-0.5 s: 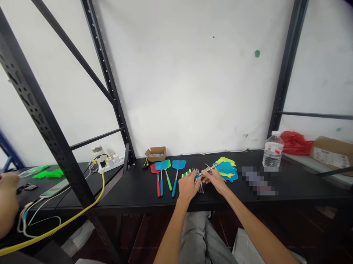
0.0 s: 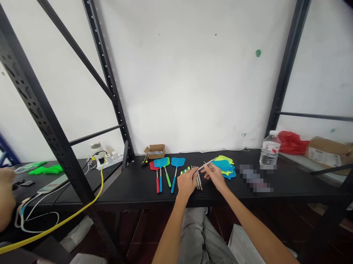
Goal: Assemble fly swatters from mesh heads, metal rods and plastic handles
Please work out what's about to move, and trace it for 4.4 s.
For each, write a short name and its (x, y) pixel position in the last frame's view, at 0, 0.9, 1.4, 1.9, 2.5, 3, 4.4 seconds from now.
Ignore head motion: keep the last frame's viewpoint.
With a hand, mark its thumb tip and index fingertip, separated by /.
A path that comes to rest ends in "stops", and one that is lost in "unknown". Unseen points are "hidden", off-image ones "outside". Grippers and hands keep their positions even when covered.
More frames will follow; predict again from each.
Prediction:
blue mesh swatter head: (222, 166) (224, 167) (223, 157) (226, 160) (228, 160) (230, 160) (225, 160)
metal rod: (207, 164) (205, 164) (204, 164) (204, 168) (207, 170) (209, 171) (206, 168)
right hand: (205, 166)/(204, 167) (231, 165)/(234, 167) (226, 158)/(229, 162) (223, 165)/(226, 167) (225, 165)/(226, 165) (227, 165)/(228, 165) (220, 165)/(221, 169)

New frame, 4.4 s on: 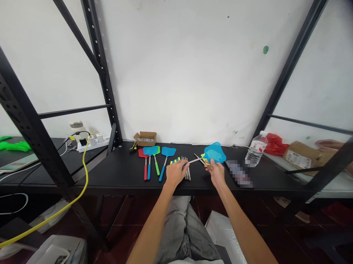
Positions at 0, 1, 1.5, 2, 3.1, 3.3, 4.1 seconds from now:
right hand: (211, 158)/(211, 162) (208, 159)/(207, 167) (207, 159)/(209, 171) (207, 160)/(210, 171) (209, 160)/(207, 160) (209, 159)/(206, 160) (204, 160)/(199, 163)

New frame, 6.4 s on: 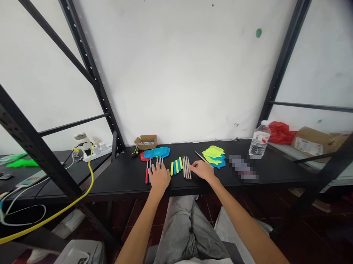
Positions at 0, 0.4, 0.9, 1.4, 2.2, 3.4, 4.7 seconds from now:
metal rod: (189, 168) (190, 163) (190, 160) (193, 162) (197, 157) (195, 159) (193, 159)
yellow plastic handle: (172, 169) (173, 164) (177, 163) (176, 162) (178, 161) stops
left hand: (167, 170)/(164, 164) (173, 165)/(173, 164) (177, 165)/(176, 160) (176, 163)/(175, 158) (176, 164)/(179, 160) (178, 165)/(181, 162) (178, 165)/(182, 162)
right hand: (189, 166)/(193, 169) (191, 169)/(195, 170) (189, 164)/(194, 169) (191, 159)/(194, 167) (201, 154)/(195, 156) (198, 155)/(192, 159) (197, 156)/(193, 158)

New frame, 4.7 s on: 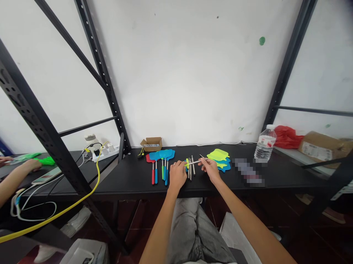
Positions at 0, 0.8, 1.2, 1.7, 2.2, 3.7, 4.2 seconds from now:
yellow mesh swatter head: (218, 155) (218, 155) (218, 154) (219, 155) (219, 155) (228, 151) (218, 158)
right hand: (202, 158)/(199, 160) (203, 161)/(205, 157) (208, 161)/(212, 159) (209, 160)/(216, 160) (207, 161)/(211, 160) (221, 156)/(219, 156) (213, 160)/(212, 162)

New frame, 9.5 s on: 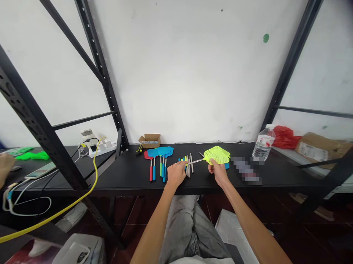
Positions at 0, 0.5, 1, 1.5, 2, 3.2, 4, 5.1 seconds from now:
yellow mesh swatter head: (216, 156) (215, 155) (215, 155) (218, 155) (194, 139) (166, 150) (160, 151) (160, 151)
metal rod: (196, 161) (196, 162) (197, 162) (199, 162) (185, 151) (163, 159) hidden (159, 161)
yellow plastic handle: (186, 165) (187, 166) (187, 167) (190, 166) (179, 163) hidden hidden (157, 174)
metal rod: (192, 163) (192, 163) (192, 163) (192, 163) (192, 163) (192, 163) (192, 163) (216, 156)
yellow plastic handle: (181, 160) (181, 160) (181, 160) (181, 160) (181, 160) (181, 160) (181, 160) (193, 160)
left hand: (184, 166)/(188, 163) (186, 165)/(190, 164) (189, 165)/(189, 165) (191, 168)/(194, 163) (179, 163)/(183, 160) (169, 171)/(164, 161) (175, 164)/(173, 160) (185, 164)/(186, 163)
right hand: (211, 159)/(209, 162) (210, 161)/(206, 165) (209, 160)/(206, 168) (203, 162)/(199, 165) (206, 161)/(201, 160) (206, 162)/(201, 163) (193, 165)/(198, 169) (206, 157)/(208, 157)

